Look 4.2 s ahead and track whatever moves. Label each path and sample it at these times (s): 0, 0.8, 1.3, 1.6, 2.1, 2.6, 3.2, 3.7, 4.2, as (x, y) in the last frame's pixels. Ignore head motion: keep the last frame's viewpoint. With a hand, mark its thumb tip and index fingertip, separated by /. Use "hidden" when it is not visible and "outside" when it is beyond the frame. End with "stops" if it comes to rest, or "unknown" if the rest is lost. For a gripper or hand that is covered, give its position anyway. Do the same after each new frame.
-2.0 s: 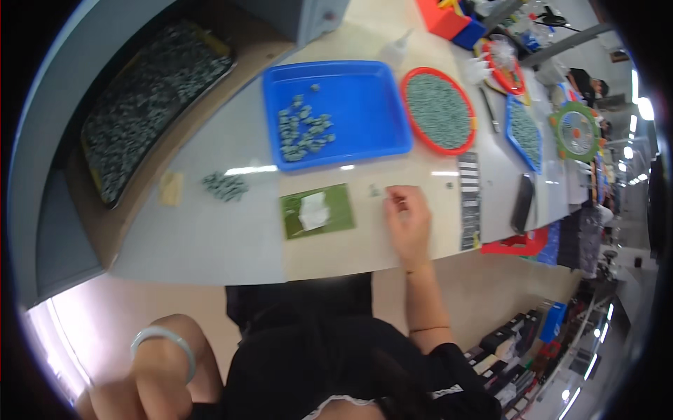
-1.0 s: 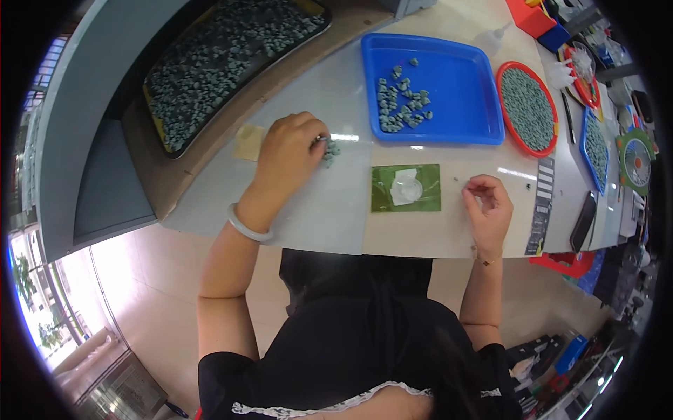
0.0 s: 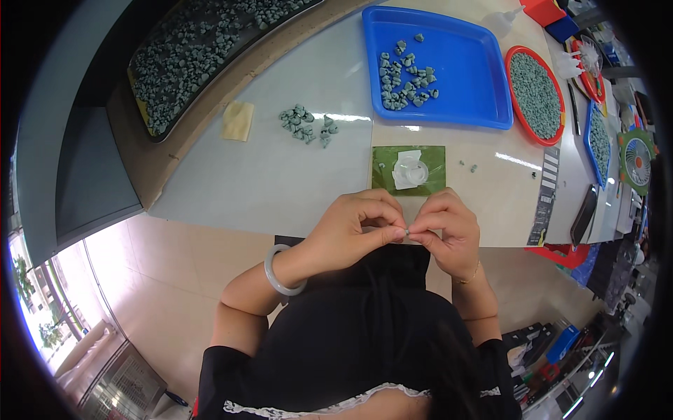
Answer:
small gray-green molded part: (405, 233) (385, 197) (393, 212) (399, 218) (412, 228) hidden hidden hidden hidden
tiny green plastic insert: (409, 232) (421, 182) (408, 216) hidden hidden hidden hidden hidden hidden
left hand: (399, 229)/(401, 229) (382, 204)/(388, 190) (389, 222)/(390, 201) (393, 228)/(397, 206) (403, 235)/(409, 220) (340, 105)/(352, 94) (338, 120)/(346, 114) (396, 226)/(404, 221) (404, 230)/(407, 230)
right hand: (410, 234)/(417, 225) (429, 182)/(431, 177) (408, 215)/(416, 209) (403, 221)/(410, 216) (413, 231)/(421, 226) (503, 194)/(505, 190) (478, 168)/(480, 162) (460, 188)/(456, 184) (415, 226)/(418, 224)

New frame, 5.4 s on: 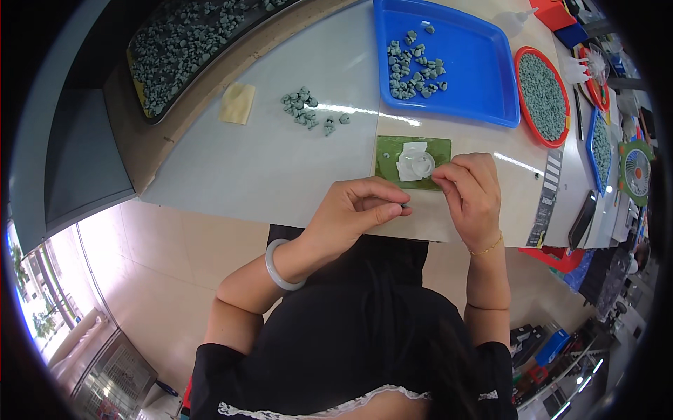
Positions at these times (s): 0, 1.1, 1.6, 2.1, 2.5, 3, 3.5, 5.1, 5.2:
small gray-green molded part: (405, 206) (407, 212) (420, 121) hidden hidden hidden hidden hidden hidden
small gray-green molded part: (344, 120) (344, 120) hidden hidden hidden hidden (410, 221) (406, 205) (406, 206)
left hand: (396, 209)/(402, 198) (405, 218)/(404, 203) (414, 133)/(414, 115) (370, 129)/(364, 127) (359, 134)/(357, 129) (414, 213)/(417, 210) (411, 224)/(409, 222) (404, 216)/(405, 197) (403, 216)/(405, 199)
right hand: (441, 178)/(443, 172) (413, 216)/(417, 211) (459, 209)/(471, 198) (505, 177)/(507, 172) (499, 166)/(499, 162) (447, 197)/(453, 194) (419, 221)/(423, 216) (417, 211)/(421, 207) (417, 212)/(421, 208)

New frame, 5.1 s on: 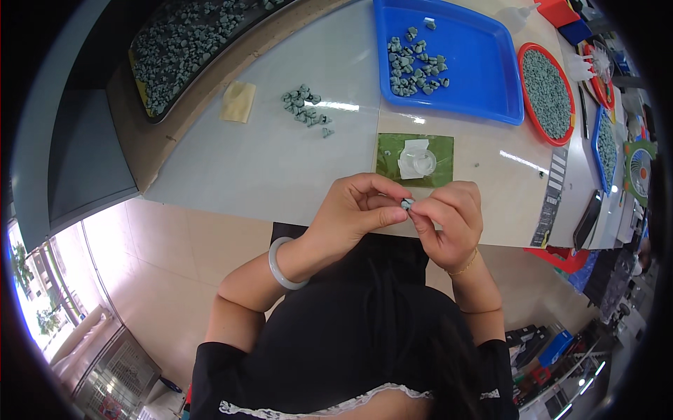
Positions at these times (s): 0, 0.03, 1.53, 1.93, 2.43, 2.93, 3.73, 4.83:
small gray-green molded part: hidden hidden hidden (415, 212) (405, 206) (396, 199) (406, 204) (433, 166)
left hand: (401, 214)/(403, 195) (401, 215)/(402, 197) (366, 156)/(385, 149) (407, 210)/(411, 208) (412, 218)/(413, 218) (396, 209)/(400, 189) (400, 214)/(400, 192) (427, 170)/(436, 151)
right hand: (415, 209)/(418, 205) (415, 210)/(418, 206) (482, 179)/(483, 175) (422, 213)/(426, 207) (418, 218)/(428, 212) (443, 176)/(445, 170) (410, 209)/(419, 204) (485, 202)/(492, 195)

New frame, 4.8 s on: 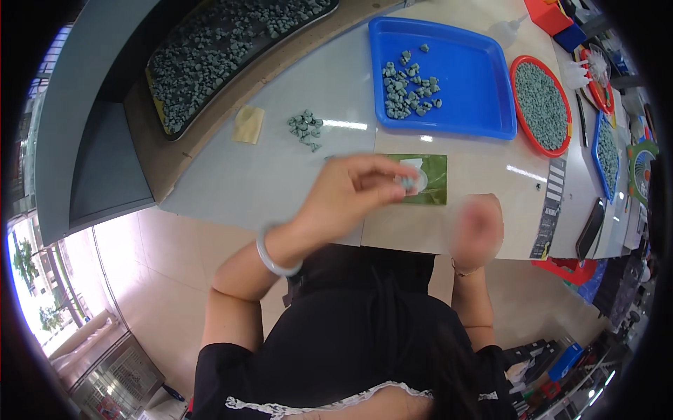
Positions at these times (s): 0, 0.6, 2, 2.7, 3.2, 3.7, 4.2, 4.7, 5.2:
small gray-green molded part: hidden hidden hidden hidden hidden (409, 228) (400, 223) (390, 217) (381, 212)
left hand: (401, 187)/(411, 170) (340, 143)/(328, 87) (363, 150)/(385, 124) (338, 168)/(339, 153) (343, 174)/(347, 168) (401, 225)/(408, 218) (397, 222)/(398, 225) (390, 227)/(393, 227) (380, 220)/(382, 200)
right hand: (462, 214)/(468, 207) (475, 216)/(479, 210) (545, 156)/(548, 160) (532, 169)/(531, 167) (504, 171)/(507, 168) (416, 227)/(422, 220) (398, 230)/(407, 224) (402, 226)/(406, 223) (423, 189)/(425, 184)

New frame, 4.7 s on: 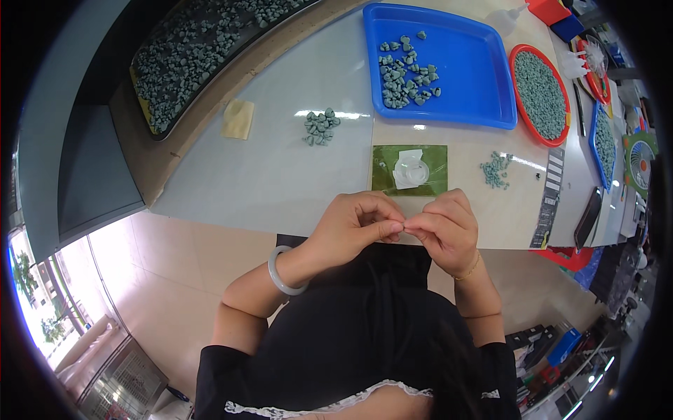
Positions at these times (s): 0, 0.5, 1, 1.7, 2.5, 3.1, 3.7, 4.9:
left hand: (397, 226)/(399, 225) (387, 219)/(387, 197) (385, 215)/(389, 197) (395, 227)/(397, 211) (385, 93)/(386, 81) (354, 120)/(354, 119) (404, 223)/(412, 215) (402, 238)/(401, 240)
right hand: (409, 224)/(414, 222) (431, 184)/(434, 180) (430, 186)/(434, 182) (405, 222)/(411, 218) (452, 219)/(460, 206) (519, 165)/(522, 162) (454, 205)/(462, 203) (403, 246)/(413, 235)

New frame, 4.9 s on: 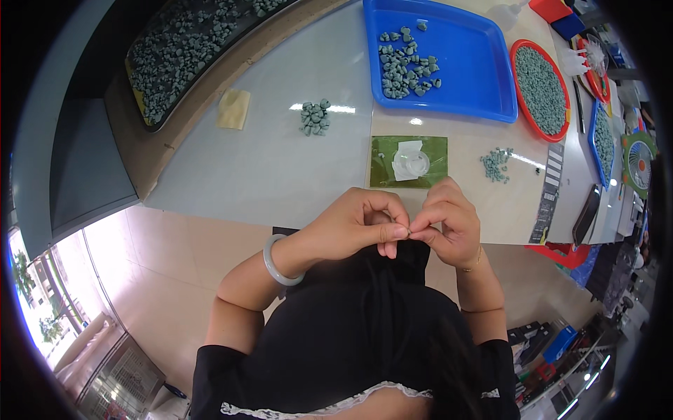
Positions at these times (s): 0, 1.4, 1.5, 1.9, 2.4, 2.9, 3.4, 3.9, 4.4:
small gray-green molded part: hidden hidden hidden hidden hidden hidden (354, 164) (377, 190) (401, 219)
left hand: (405, 228)/(404, 230) (389, 205)/(390, 185) (389, 207)/(390, 187) (393, 212)/(396, 195) (386, 71)/(391, 60) (342, 99)/(340, 99) (346, 169)/(350, 161) (398, 209)/(403, 202) (396, 213)/(402, 212)
right hand: (405, 237)/(416, 225) (398, 202)/(406, 197) (401, 202)/(404, 198) (410, 214)/(407, 207) (451, 207)/(459, 199) (526, 164)/(529, 160) (512, 147)/(514, 145) (418, 202)/(424, 198) (407, 215)/(413, 208)

